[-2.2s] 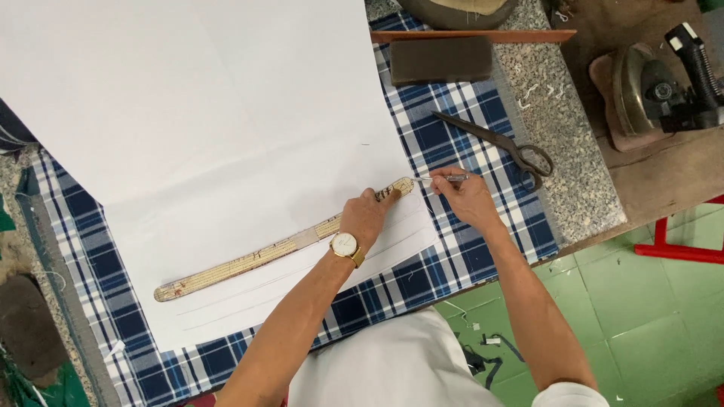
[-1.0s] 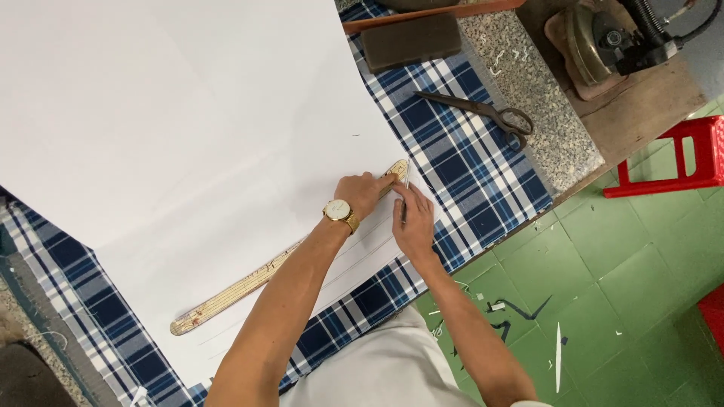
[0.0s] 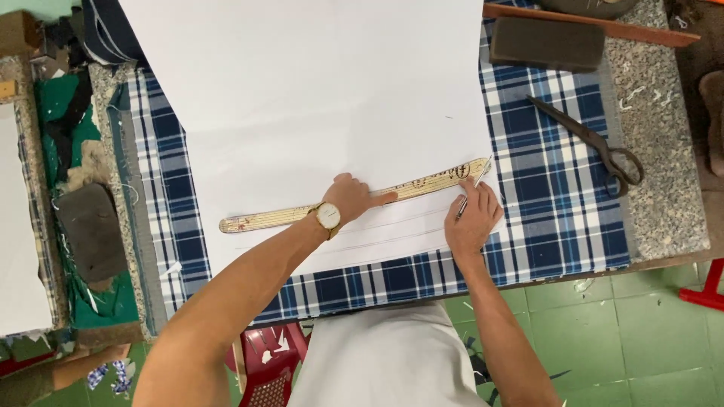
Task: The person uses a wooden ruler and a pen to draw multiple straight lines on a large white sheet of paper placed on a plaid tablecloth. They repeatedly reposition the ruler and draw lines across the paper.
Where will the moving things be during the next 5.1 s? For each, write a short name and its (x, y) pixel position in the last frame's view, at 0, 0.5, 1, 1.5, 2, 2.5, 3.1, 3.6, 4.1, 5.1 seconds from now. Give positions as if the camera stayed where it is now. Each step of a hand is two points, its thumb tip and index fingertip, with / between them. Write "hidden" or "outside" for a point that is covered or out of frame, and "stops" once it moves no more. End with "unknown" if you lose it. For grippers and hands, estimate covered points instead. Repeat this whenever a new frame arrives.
silver pen: (471, 192) (432, 232) (425, 219) (313, 255) (403, 207) (412, 194) (392, 218) (255, 248) (295, 239) (257, 197)
left hand: (356, 201)/(391, 195) (363, 193)/(397, 195) (358, 197)/(396, 195) (362, 197)/(396, 195) (386, 206)/(375, 192) (269, 222)/(302, 213) (276, 216)/(310, 210) (273, 217)/(306, 211) (274, 214)/(310, 210) (305, 228)/(295, 217)
right hand: (463, 195)/(461, 182) (430, 231)/(431, 217) (420, 213)/(422, 203) (308, 247)/(306, 238) (396, 207)/(396, 196) (402, 204)/(400, 191) (382, 212)/(378, 201) (249, 250)/(242, 242) (294, 242)/(287, 234) (250, 199)/(253, 197)

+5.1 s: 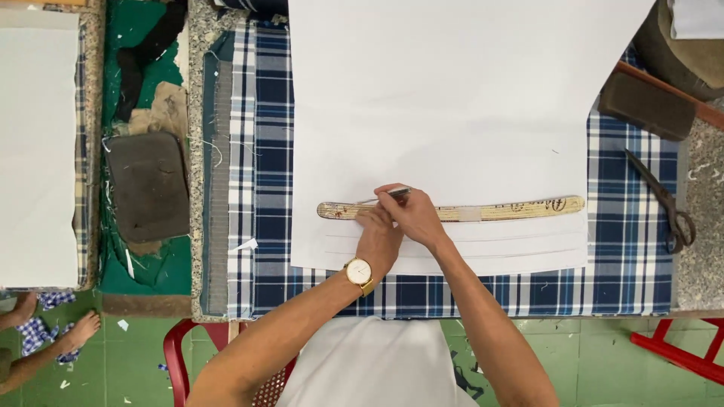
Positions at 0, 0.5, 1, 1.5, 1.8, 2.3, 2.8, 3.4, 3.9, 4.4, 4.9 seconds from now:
curved wooden ruler: (450, 214) (450, 213) (447, 214) (448, 213) (449, 213) (451, 211) (447, 211) (454, 215) (454, 215) (447, 193) (448, 195)
silver pen: (385, 197) (353, 191) (535, 208) (507, 213) (509, 212) (489, 188) (477, 193) (572, 245) (535, 221) (529, 205) (534, 206)
left hand: (395, 233)/(383, 219) (392, 235)/(385, 228) (392, 233)/(408, 217) (413, 235)/(421, 219) (481, 230)/(487, 210) (481, 234)/(484, 213) (477, 235)/(480, 217) (495, 237)/(489, 214) (478, 248)/(475, 221) (467, 235)/(462, 205) (467, 237)/(460, 207)
right hand: (381, 197)/(375, 194) (351, 194)/(346, 194) (523, 208)/(514, 202) (503, 231)/(495, 211) (504, 229)/(496, 212) (489, 186)/(475, 186) (479, 197)/(469, 198) (564, 244)/(560, 230) (523, 231)/(525, 212) (515, 217)/(518, 200) (517, 217)/(523, 199)

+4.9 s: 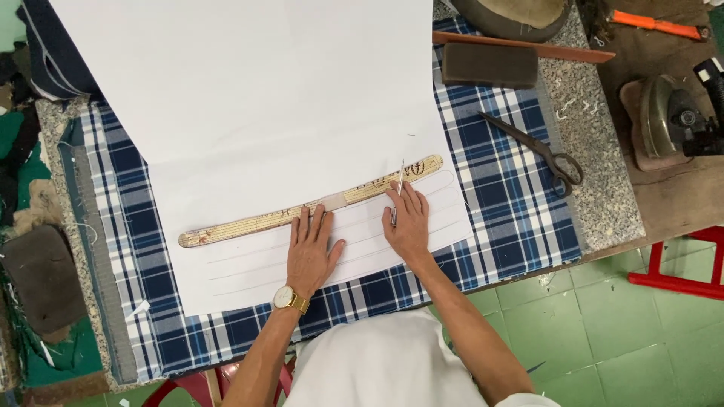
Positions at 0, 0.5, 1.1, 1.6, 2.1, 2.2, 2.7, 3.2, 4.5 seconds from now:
curved wooden ruler: (312, 207) (321, 206) (327, 203) (321, 205) (319, 207) (318, 208) (318, 209) (321, 208) (324, 207)
left hand: (344, 241)/(331, 214) (312, 242)/(292, 219) (310, 244)/(291, 220) (309, 247)/(291, 222) (311, 249)/(294, 225) (311, 249)/(294, 226) (309, 249)/(292, 227) (310, 248)/(293, 226) (393, 211)/(388, 186)
right hand: (387, 208)/(385, 190) (393, 210)/(391, 192) (394, 209)/(393, 189) (397, 208)/(395, 190) (401, 208)/(396, 190) (401, 208)/(396, 190) (401, 208)/(396, 190) (402, 206)/(397, 188) (409, 205)/(400, 188)

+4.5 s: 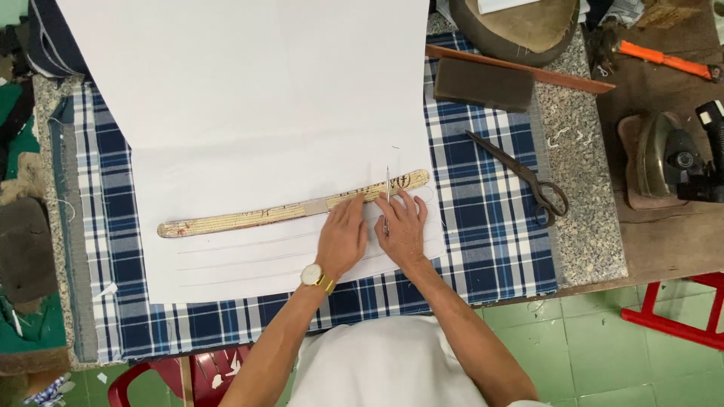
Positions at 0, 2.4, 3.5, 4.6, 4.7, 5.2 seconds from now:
silver pen: (387, 201) hidden (344, 177) (456, 170) (457, 177) (427, 198)
left hand: (365, 222)/(363, 196) (379, 212)/(382, 192) (389, 227)/(383, 218) (385, 198)/(410, 184) stops
right hand: (382, 217)/(375, 199) outside/(708, 171) (340, 178)/(340, 178) (459, 171)/(454, 168) (456, 179)/(451, 173) (424, 200)/(425, 192)

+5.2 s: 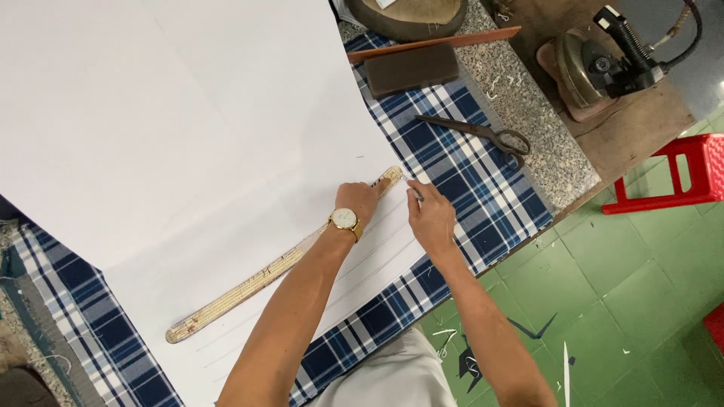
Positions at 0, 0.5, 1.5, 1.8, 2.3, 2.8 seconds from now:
silver pen: (412, 188) (396, 239) (393, 193) (393, 194) (394, 215) (370, 236)
left hand: (369, 202)/(386, 183) (365, 198)/(386, 185) (289, 256)/(318, 235) (288, 252)/(320, 232) stops
right hand: (410, 191)/(408, 183) (390, 246)/(382, 236) (386, 209)/(383, 199) (385, 208)/(383, 197) (391, 216)/(386, 205) (369, 238)/(369, 231)

